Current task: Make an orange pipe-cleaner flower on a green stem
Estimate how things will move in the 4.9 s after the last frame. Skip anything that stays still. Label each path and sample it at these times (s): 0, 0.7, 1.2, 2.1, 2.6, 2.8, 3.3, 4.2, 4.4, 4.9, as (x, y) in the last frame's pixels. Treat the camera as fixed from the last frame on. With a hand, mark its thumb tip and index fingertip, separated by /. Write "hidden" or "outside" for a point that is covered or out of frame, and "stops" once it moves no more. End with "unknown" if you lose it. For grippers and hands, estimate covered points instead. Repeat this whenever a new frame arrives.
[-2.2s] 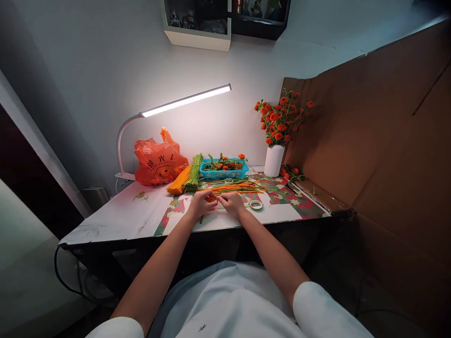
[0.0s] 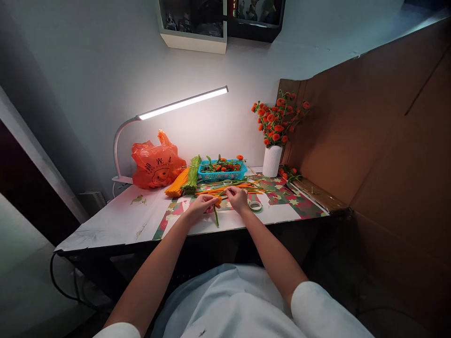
orange pipe-cleaner flower with green stem: (217, 202) (216, 195) (216, 196) (217, 197) (215, 199) (214, 198) (211, 197) (208, 195) (210, 195) (214, 198)
left hand: (221, 199)/(221, 206) (216, 195)/(216, 194) (216, 195)/(216, 194) (215, 193)/(216, 195) (216, 196)/(215, 200) (217, 197)/(216, 197) (210, 191)/(209, 193) (206, 188)/(206, 190) (209, 189)/(208, 191) (215, 195)/(213, 194)
right hand: (225, 189)/(223, 193) (217, 195)/(216, 195) (217, 196)/(217, 196) (216, 197)/(218, 197) (216, 199)/(217, 199) (216, 199)/(216, 200) (214, 201)/(214, 205) (213, 203)/(211, 209) (213, 201)/(213, 207) (213, 198)/(216, 206)

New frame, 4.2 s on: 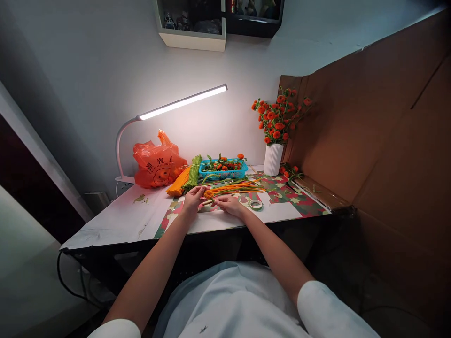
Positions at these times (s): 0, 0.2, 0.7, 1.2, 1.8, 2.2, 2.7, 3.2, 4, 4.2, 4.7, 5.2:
orange pipe-cleaner flower with green stem: (209, 194) (210, 194) (214, 197) (209, 193) (213, 195) (211, 191) (216, 201) (217, 202) (221, 193) stops
left hand: (206, 187)/(206, 189) (209, 188)/(209, 190) (216, 193)/(213, 193) (208, 187)/(205, 188) (212, 190)/(210, 191) (209, 188)/(207, 190) (217, 193)/(213, 198) (213, 188)/(210, 192) (224, 202)/(223, 208) (224, 203)/(222, 210) (226, 206)/(222, 213) (227, 207)/(223, 213)
right hand: (213, 201)/(212, 208) (214, 200)/(214, 206) (214, 197)/(216, 204) (215, 196)/(217, 203) (219, 189)/(217, 195) (226, 185)/(225, 186) (214, 200)/(215, 201) (213, 202)/(216, 202) (218, 195)/(222, 191) (220, 194)/(224, 189) (221, 193)/(226, 188) (222, 191)/(228, 188)

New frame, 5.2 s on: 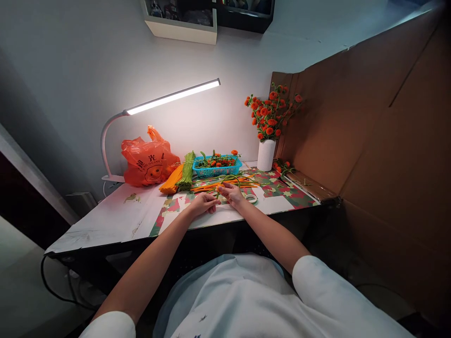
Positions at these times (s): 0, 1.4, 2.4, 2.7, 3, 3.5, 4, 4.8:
left hand: (222, 203)/(218, 209) (222, 193)/(221, 198) (221, 192)/(220, 196) (220, 191)/(220, 196) (220, 190)/(221, 196) (223, 193)/(223, 201) (223, 192)/(222, 199) (226, 199)/(226, 207)
right hand: (217, 187)/(223, 184) (219, 185)/(223, 182) (221, 182)/(223, 188) (217, 187)/(220, 192) (219, 184)/(222, 190) (217, 186)/(221, 193) (222, 181)/(222, 187) (226, 177)/(226, 184)

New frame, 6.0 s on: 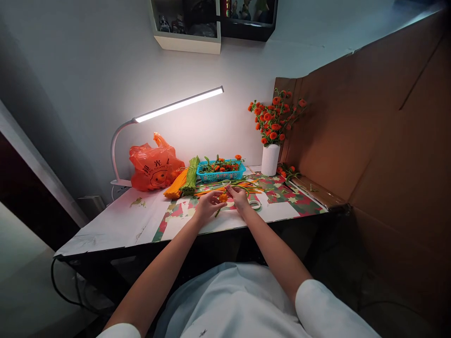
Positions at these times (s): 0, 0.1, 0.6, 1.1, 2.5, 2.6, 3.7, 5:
left hand: (228, 204)/(224, 196) (228, 203)/(224, 197) (229, 203)/(225, 200) (224, 199)/(221, 192) (217, 197)/(218, 198) (218, 197)/(218, 199) (219, 199)/(217, 202) (219, 198)/(219, 198)
right hand: (225, 186)/(226, 191) (225, 187)/(226, 192) (224, 186)/(228, 193) (218, 197)/(219, 195) (220, 198)/(223, 202) stops

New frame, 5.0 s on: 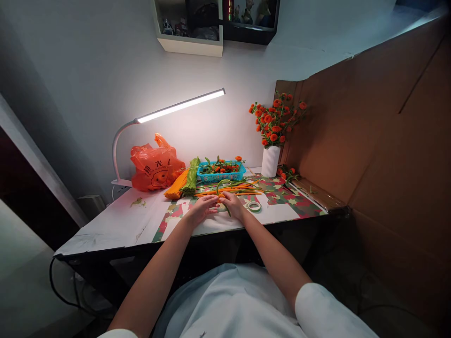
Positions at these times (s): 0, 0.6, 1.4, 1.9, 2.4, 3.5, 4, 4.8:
left hand: (219, 198)/(219, 199) (221, 198)/(217, 194) (213, 192)/(211, 190) (215, 194)/(216, 196) (220, 196)/(223, 196) (217, 196)/(221, 194) (220, 198)/(223, 192) (217, 195)/(218, 189)
right hand: (219, 199)/(224, 202) (223, 194)/(222, 195) (222, 193)/(223, 192) (222, 196)/(224, 193) (216, 198)/(220, 196) (219, 196)/(218, 199) (218, 197)/(221, 201) (214, 192)/(219, 198)

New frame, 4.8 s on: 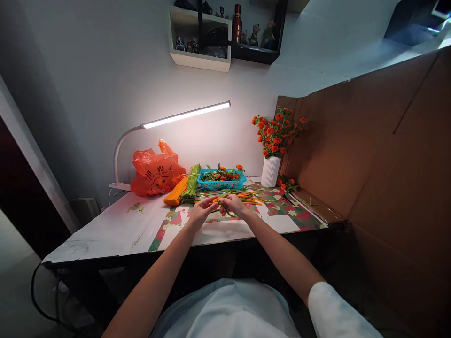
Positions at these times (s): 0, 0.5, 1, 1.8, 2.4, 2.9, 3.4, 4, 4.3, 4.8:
orange pipe-cleaner flower with green stem: (217, 202) (220, 204) (221, 206) (220, 206) (218, 209) (220, 211) (216, 206) (217, 205) (219, 204) (222, 204)
left hand: (218, 204)/(219, 197) (217, 203)/(220, 205) (220, 204)/(223, 204) (221, 206)/(220, 206) (220, 205)/(217, 206) (223, 209)/(220, 211) (217, 202)/(215, 204) (217, 202)/(216, 203) (221, 204)/(219, 204) (222, 206)/(221, 204)
right hand: (216, 200)/(220, 206) (218, 205)/(223, 212) (221, 207)/(225, 215) (220, 207)/(225, 212) (220, 214)/(217, 213) (218, 218)/(217, 220) (219, 207)/(221, 208) (219, 204)/(222, 205) (221, 204)/(224, 203) (222, 203)/(223, 201)

